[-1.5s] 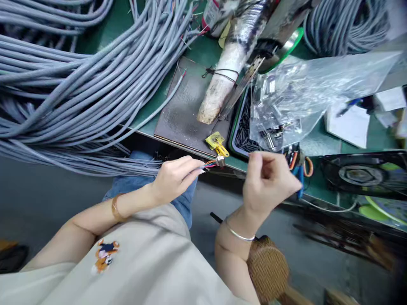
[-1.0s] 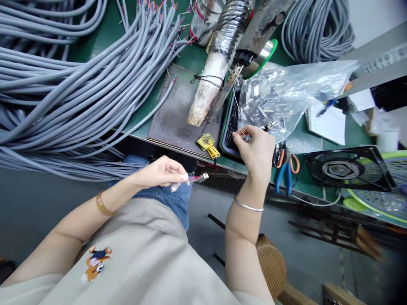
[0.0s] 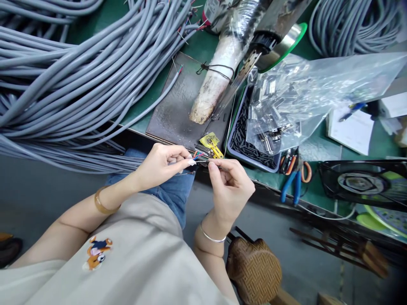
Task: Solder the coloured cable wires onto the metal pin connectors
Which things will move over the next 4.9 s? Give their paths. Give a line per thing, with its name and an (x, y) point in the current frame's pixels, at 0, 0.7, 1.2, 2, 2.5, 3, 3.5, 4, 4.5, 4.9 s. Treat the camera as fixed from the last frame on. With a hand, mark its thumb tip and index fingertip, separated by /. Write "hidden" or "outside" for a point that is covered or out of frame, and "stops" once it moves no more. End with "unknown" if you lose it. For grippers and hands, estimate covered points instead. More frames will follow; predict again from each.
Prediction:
grey cable with metal connector attached: (188, 158) (182, 163) (186, 171) (186, 167) (182, 161) (181, 152) (186, 141) stops
left hand: (194, 163)/(189, 166) (191, 166)/(189, 167) (193, 174)/(195, 168) (191, 172)/(195, 174) (191, 165)/(188, 168) (189, 153)/(187, 156) (193, 142)/(191, 143) stops
right hand: (211, 162)/(208, 163) (196, 166)/(195, 165) (212, 161)/(215, 152) (207, 157)/(203, 149) (202, 167)/(203, 156) (240, 167)/(250, 159) (208, 146)/(211, 149) (209, 141)/(211, 143) (207, 139)/(207, 140) (208, 141)/(208, 144)

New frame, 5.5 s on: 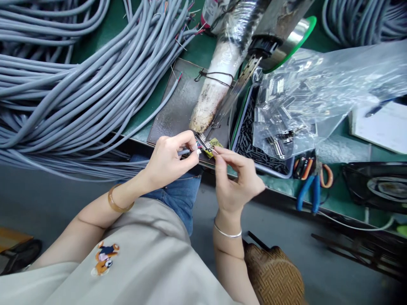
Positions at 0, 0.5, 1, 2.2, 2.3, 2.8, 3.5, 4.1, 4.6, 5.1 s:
grey cable with metal connector attached: (185, 152) (186, 146) (185, 147) (167, 174) (166, 174) (159, 174) hidden hidden hidden hidden
grey cable with coloured wire ends: (170, 95) (170, 95) (170, 95) (170, 95) (170, 95) (170, 95) (174, 110) (203, 180) (181, 167) (186, 168)
thin silver solder wire: hidden hidden hidden (256, 169) (249, 164) (244, 158) (245, 165) (260, 172) (221, 144) (218, 140)
left hand: (194, 152)/(192, 156) (195, 147)/(194, 150) (195, 148)/(193, 149) (182, 166)/(175, 167) (182, 166)/(175, 167) (174, 170)/(179, 171) (162, 123)/(162, 120) (211, 184)/(213, 183) (193, 168)/(185, 173) (200, 175)/(190, 171)
right hand: (217, 157)/(218, 155) (209, 149)/(208, 151) (207, 150)/(207, 152) (246, 223)/(237, 206) (254, 222)/(249, 205) (246, 204)/(247, 191) (256, 212)/(251, 196) (327, 225)/(294, 205) (201, 168)/(197, 169) (197, 168)/(195, 171)

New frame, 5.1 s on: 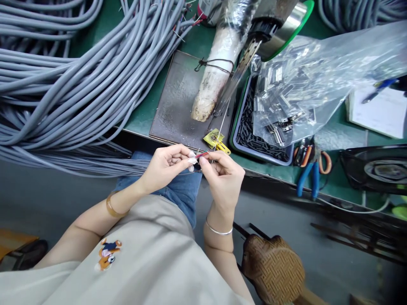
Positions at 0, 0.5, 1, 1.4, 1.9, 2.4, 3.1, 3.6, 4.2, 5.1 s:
grey cable with coloured wire ends: (189, 158) (187, 159) (189, 161) (189, 160) (191, 159) (188, 162) (183, 163) (184, 175) (170, 154) (179, 153)
thin silver solder wire: (221, 129) (221, 128) (221, 127) (222, 126) (221, 125) (221, 127) (221, 137) (272, 154) hidden hidden
left hand: (204, 162)/(194, 161) (198, 162)/(196, 165) (203, 164)/(194, 161) (204, 159)/(191, 157) (207, 163)/(196, 156) (203, 166)/(193, 161) (201, 165)/(188, 165) (206, 181)/(200, 183) (185, 149)/(176, 149) (194, 154)/(183, 157)
right hand: (201, 158)/(198, 161) (203, 160)/(199, 161) (201, 159)/(201, 163) (200, 156)/(199, 158) (202, 156)/(203, 158) (199, 158)/(201, 163) (198, 163)/(196, 160) (254, 187)/(253, 174) (277, 135)/(278, 140) (229, 156)/(234, 163)

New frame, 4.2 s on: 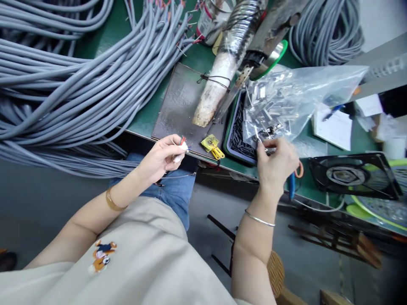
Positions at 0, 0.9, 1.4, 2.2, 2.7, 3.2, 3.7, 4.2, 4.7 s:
grey cable with coloured wire ends: (176, 154) (182, 154) (186, 152) (190, 143) (190, 143) (191, 141) (191, 143) stops
metal pin connector: hidden (222, 160) (212, 149) (210, 140) (210, 139) (212, 138) (209, 139) (208, 139) (209, 143)
thin silver solder wire: hidden hidden hidden (218, 130) (218, 129) (216, 128) (217, 129) (218, 129) (236, 139)
left hand: (189, 151)/(179, 150) (195, 156)/(184, 158) (200, 154)/(190, 156) (208, 142)/(200, 145) (207, 143)/(201, 145) (208, 141)/(203, 143) (206, 143)/(201, 144) (206, 143)/(200, 145) (204, 147)/(197, 149)
right hand: (262, 143)/(263, 147) (226, 159)/(229, 165) (216, 157)/(218, 159) (209, 146)/(212, 150) (209, 145)/(212, 148) (209, 144)/(211, 147) (208, 145)/(210, 148) (209, 145)/(212, 148) (248, 166)/(266, 159)

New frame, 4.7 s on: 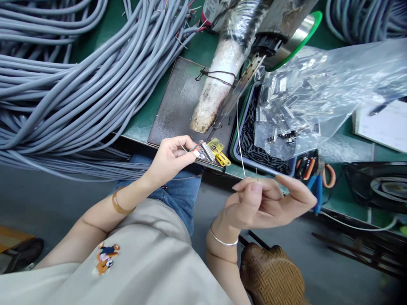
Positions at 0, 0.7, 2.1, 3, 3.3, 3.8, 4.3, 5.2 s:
grey cable with coloured wire ends: (186, 153) (188, 150) (187, 150) (188, 152) (188, 151) (188, 150) (188, 149) (188, 168)
metal pin connector: (207, 152) (209, 145) (208, 145) (204, 145) (207, 144) (207, 142) (207, 143) (204, 172)
thin silver solder wire: (240, 148) (227, 132) hidden hidden hidden hidden hidden hidden
left hand: (202, 155)/(194, 158) (204, 149)/(199, 152) (203, 149)/(197, 152) (206, 153)/(197, 154) (203, 148)/(195, 152) (202, 147)/(197, 149) (202, 147)/(195, 150) (200, 177)/(198, 169)
right hand: (254, 182)/(278, 177) (209, 157)/(211, 158) (208, 155)/(210, 158) (208, 156)/(211, 160) (208, 154)/(210, 158) (210, 152)/(211, 156) (207, 153)/(209, 155) unknown

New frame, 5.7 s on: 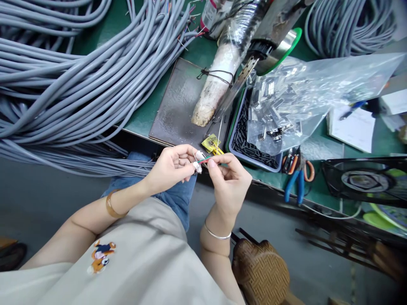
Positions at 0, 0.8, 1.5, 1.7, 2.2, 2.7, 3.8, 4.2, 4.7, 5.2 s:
grey cable with coloured wire ends: (193, 164) (194, 160) (191, 154) (191, 151) (190, 145) (188, 142) (188, 142) (187, 146) (190, 159) (186, 165)
metal pin connector: (205, 158) (206, 154) (205, 149) (205, 145) (207, 138) (206, 136) (207, 135) (204, 139) (207, 160) (204, 161)
thin silver solder wire: (220, 133) (227, 144) hidden hidden hidden hidden hidden hidden (236, 155) hidden
left hand: (198, 172)/(200, 161) (204, 161)/(198, 157) (205, 159)/(192, 156) (205, 152)/(193, 152) (202, 146)/(196, 145) (202, 142)/(196, 142) (200, 141)/(197, 143) (199, 146)/(196, 146) (197, 165)/(197, 160) (200, 171)/(197, 167)
right hand: (209, 161)/(206, 164) (209, 165)/(208, 168) (209, 159)/(210, 161) (206, 157)/(208, 160) (210, 151)/(211, 153) (209, 148)/(210, 150) (209, 144)/(209, 145) (205, 151)/(207, 153) (246, 169)/(246, 168) (203, 164)/(201, 156)

